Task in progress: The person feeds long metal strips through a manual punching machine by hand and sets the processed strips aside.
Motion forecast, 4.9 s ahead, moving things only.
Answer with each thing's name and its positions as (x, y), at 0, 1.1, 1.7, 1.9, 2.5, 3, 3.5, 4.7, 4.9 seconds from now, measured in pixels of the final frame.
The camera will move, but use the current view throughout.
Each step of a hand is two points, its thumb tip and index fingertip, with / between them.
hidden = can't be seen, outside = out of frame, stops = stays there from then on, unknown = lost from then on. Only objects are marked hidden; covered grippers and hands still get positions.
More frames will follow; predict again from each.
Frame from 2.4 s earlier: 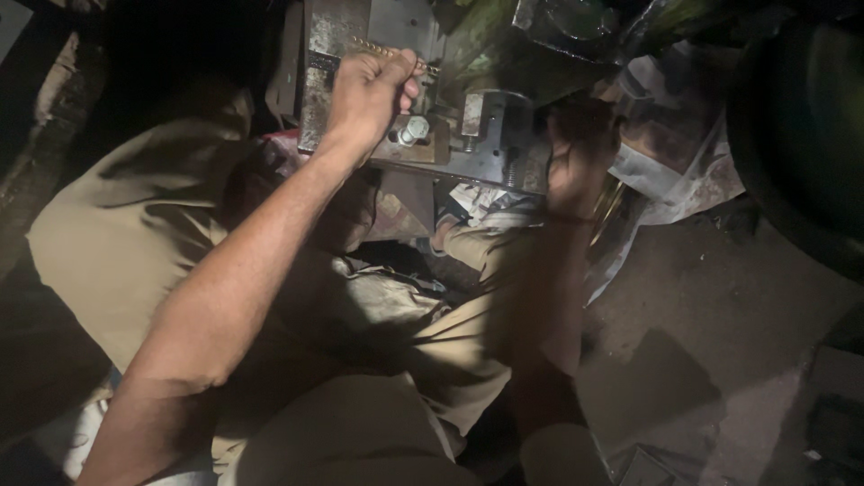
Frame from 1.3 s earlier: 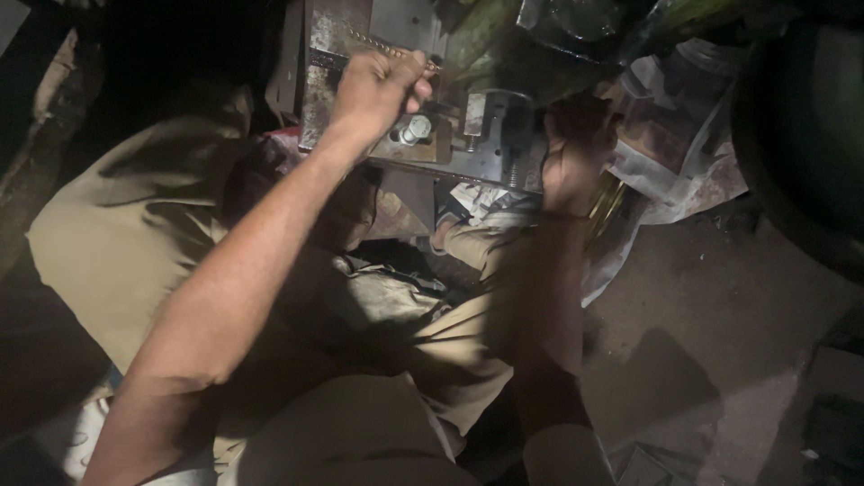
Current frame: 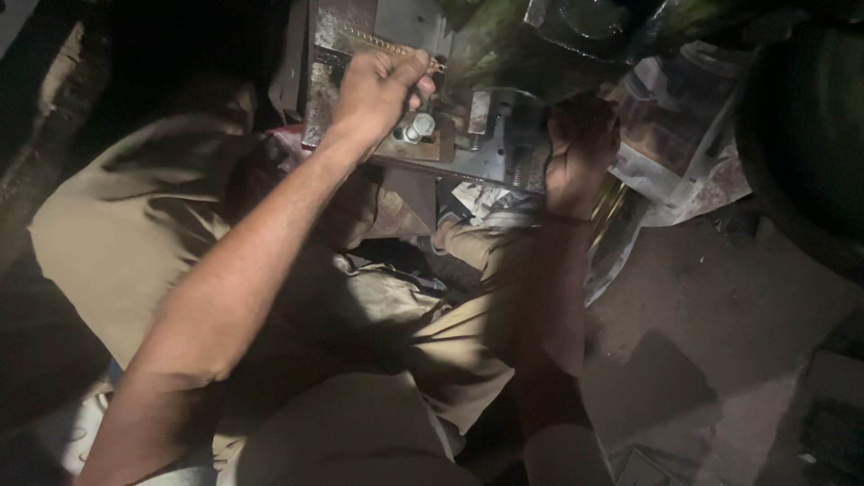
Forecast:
perforated brass strip: (391, 47) (389, 46) (385, 44) (383, 41) (383, 43) (380, 41) (378, 38) (373, 36) (371, 37)
right hand: (573, 108)/(581, 96) (596, 103)/(584, 95) (583, 106)/(587, 94) (590, 106)/(586, 100) (589, 102)/(582, 91) (579, 108)/(582, 97) (591, 100)/(583, 85) (591, 105)/(584, 93) (586, 106)/(580, 99)

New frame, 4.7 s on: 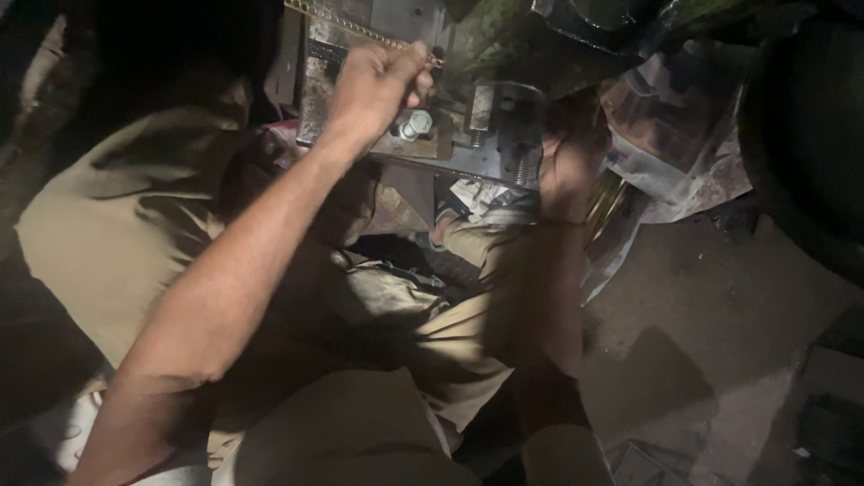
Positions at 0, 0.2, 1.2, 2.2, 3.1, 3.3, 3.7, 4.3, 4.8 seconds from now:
perforated brass strip: (367, 31) (364, 32) (358, 33) (351, 29) (350, 30) (351, 31) (352, 26) (349, 29) (343, 24)
right hand: (589, 101)/(583, 88) (584, 102)/(578, 95) (574, 101)/(567, 104) (577, 90)/(561, 93) (565, 98)/(546, 111) (570, 97)/(554, 110) (565, 97)/(555, 110) (566, 91)/(550, 98) (558, 93)/(555, 70)

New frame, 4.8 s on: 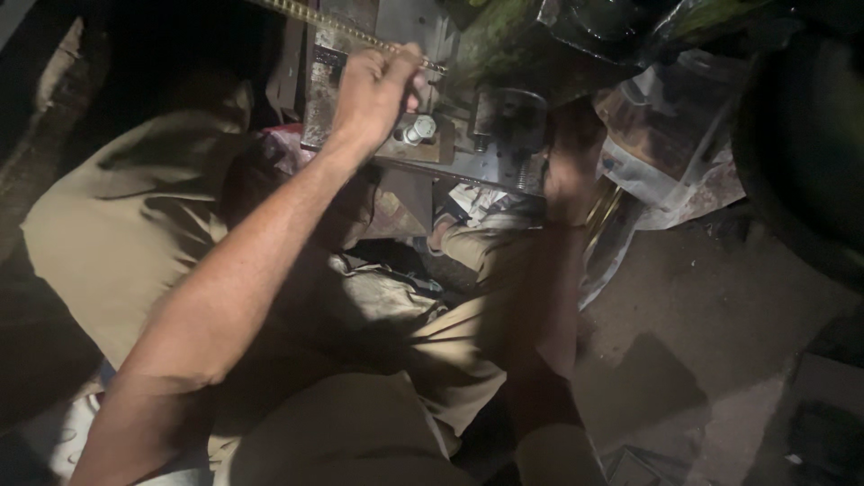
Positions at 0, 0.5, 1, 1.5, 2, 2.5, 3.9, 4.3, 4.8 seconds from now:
perforated brass strip: (350, 30) (354, 31) (345, 32) (348, 32) (356, 31) (340, 32) (328, 20) (318, 16) (319, 16)
left hand: (415, 53)/(423, 82) (425, 59)/(430, 84) (416, 54)/(426, 78) (413, 54)/(423, 80) (427, 61)/(432, 82) (423, 56)/(429, 84) (435, 61)/(438, 81) (431, 59)/(429, 86) (438, 55)/(442, 79)
right hand: (560, 99)/(557, 77) (555, 100)/(550, 88) (554, 101)/(552, 82) (553, 112)/(560, 87) (547, 106)/(549, 88) (550, 127)/(563, 81) (540, 110)/(539, 112) stops

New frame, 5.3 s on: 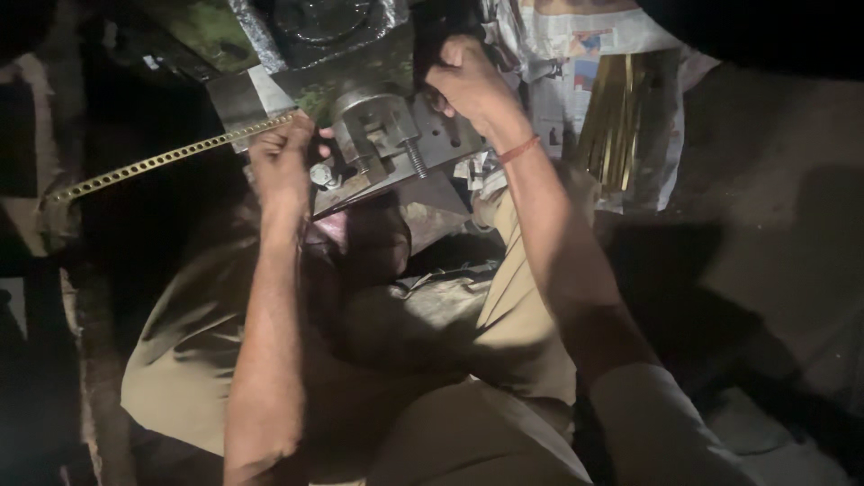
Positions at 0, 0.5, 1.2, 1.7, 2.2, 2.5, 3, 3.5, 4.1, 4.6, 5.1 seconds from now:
perforated brass strip: (192, 149) (193, 151) (172, 150) (168, 155) (205, 134) (226, 118) (245, 125) (239, 122) (239, 125) (172, 150) (190, 164)
plain brass strip: hidden hidden hidden hidden hidden hidden hidden hidden (613, 126) (580, 181) (549, 41)
left hand: (305, 113)/(322, 122) (299, 111)/(314, 118) (294, 112)/(310, 124) (305, 112)/(322, 128) (270, 122)/(237, 122) (265, 130)/(227, 127) (274, 111)/(261, 121) (267, 116)/(259, 128) (274, 111)/(264, 130) (258, 114)/(280, 120) (263, 126)/(286, 136)
right hand: (430, 72)/(446, 72) (431, 68)/(447, 69) (434, 74)/(441, 64) (435, 77)/(441, 63) (486, 82)/(488, 75) (606, 156)/(616, 149) (609, 169)/(613, 168) (606, 164)/(605, 171) (611, 167)/(609, 161) (590, 200)/(576, 184) (524, 59)/(509, 52)

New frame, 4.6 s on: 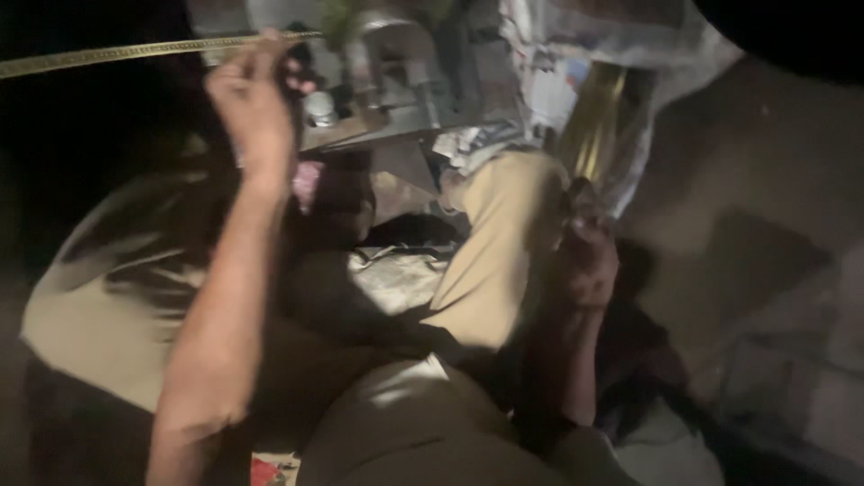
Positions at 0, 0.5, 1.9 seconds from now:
perforated brass strip: (155, 49) (173, 72) (173, 70)
plain brass strip: (581, 189) (603, 40) (603, 59)
left hand: (269, 34)/(291, 48) (272, 50)/(295, 68) (266, 51)/(292, 68)
right hand: (586, 209)/(575, 191) (573, 52)/(559, 40) (588, 64)/(578, 34)

